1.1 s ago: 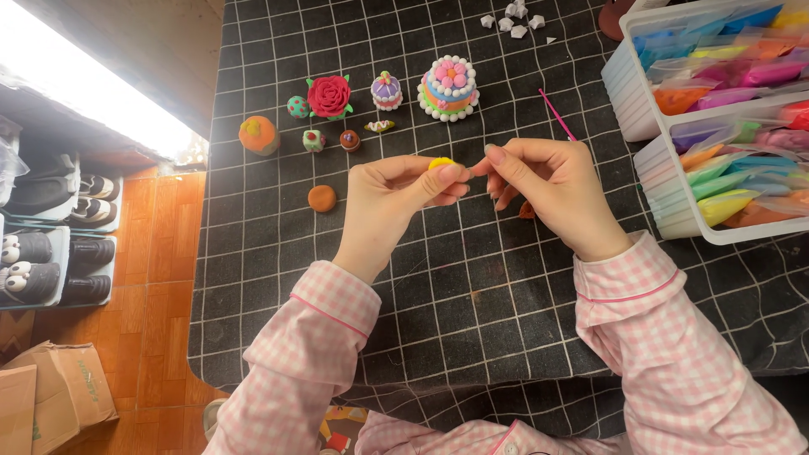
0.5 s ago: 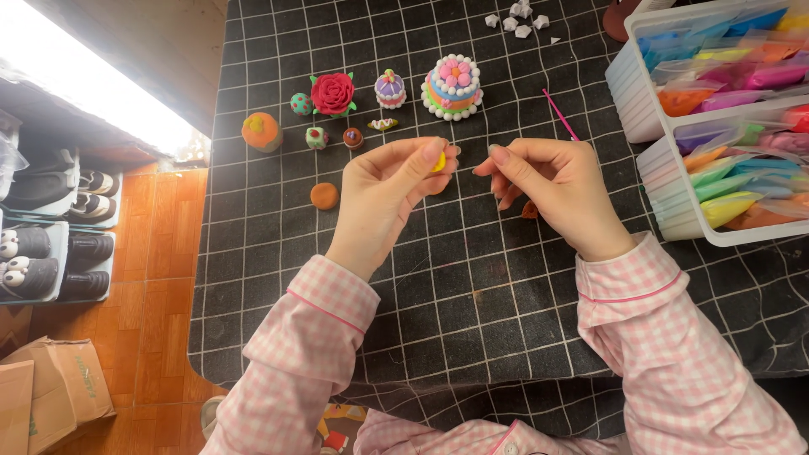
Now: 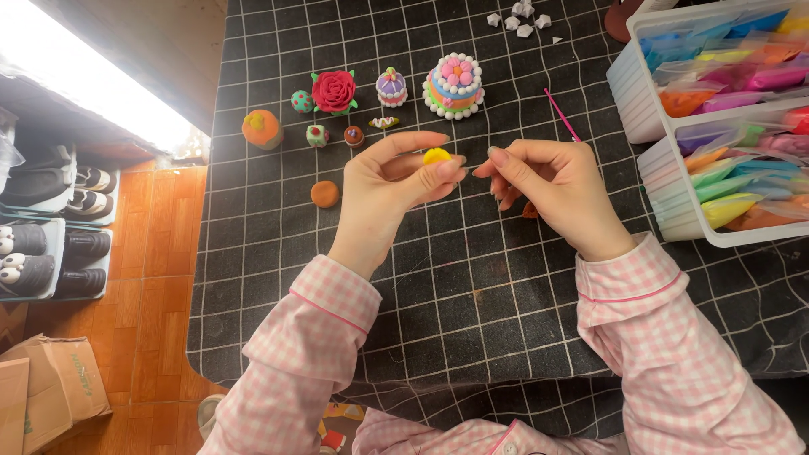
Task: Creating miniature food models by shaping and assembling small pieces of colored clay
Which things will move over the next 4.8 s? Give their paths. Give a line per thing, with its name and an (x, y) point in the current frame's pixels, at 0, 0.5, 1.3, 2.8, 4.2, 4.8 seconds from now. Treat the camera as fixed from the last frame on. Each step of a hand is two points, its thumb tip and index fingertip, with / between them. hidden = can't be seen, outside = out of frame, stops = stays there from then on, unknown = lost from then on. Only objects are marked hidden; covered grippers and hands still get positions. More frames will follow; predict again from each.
yellow clay piece: (436, 158) (430, 156) (437, 169) (457, 164) stops
left hand: (457, 161)/(446, 136) (442, 147)/(441, 138) (450, 162)/(455, 154) (456, 162)/(455, 153) stops
right hand: (492, 154)/(486, 184) (487, 156)/(482, 185) (487, 157)/(483, 186) (465, 160)/(462, 161) stops

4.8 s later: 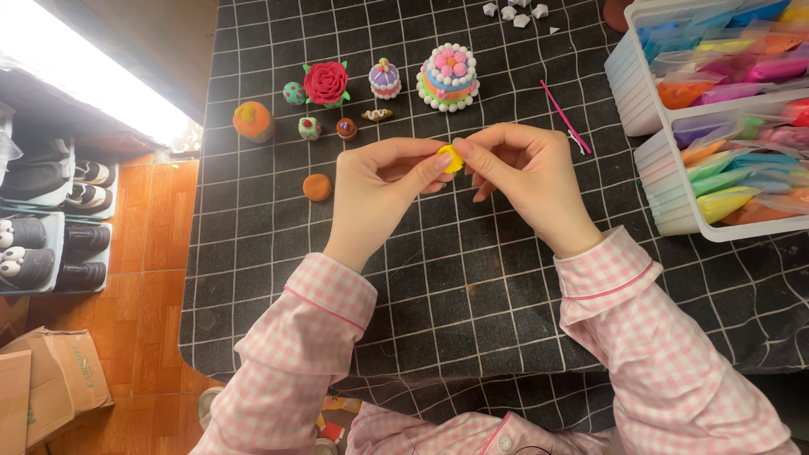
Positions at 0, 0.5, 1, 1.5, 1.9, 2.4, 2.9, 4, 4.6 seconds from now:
yellow clay piece: (450, 158) (448, 154) (448, 156) (439, 152) (430, 160) (427, 161) (427, 163) (420, 154) (425, 162)
left hand: (449, 157)/(446, 144) (455, 160)/(447, 141) (448, 153)/(440, 139) (432, 150)/(427, 138) (404, 147)/(405, 142) (428, 156)/(418, 150) (438, 154)/(437, 164) (424, 150)/(419, 138) (421, 148)/(416, 145)
right hand: (458, 146)/(455, 152) (461, 148)/(458, 151) (458, 153)/(457, 156) (444, 151)/(447, 147) (434, 156)/(438, 145) (431, 154)/(434, 146) (421, 196)/(422, 135) (470, 122)/(461, 113) (468, 126)/(460, 119)

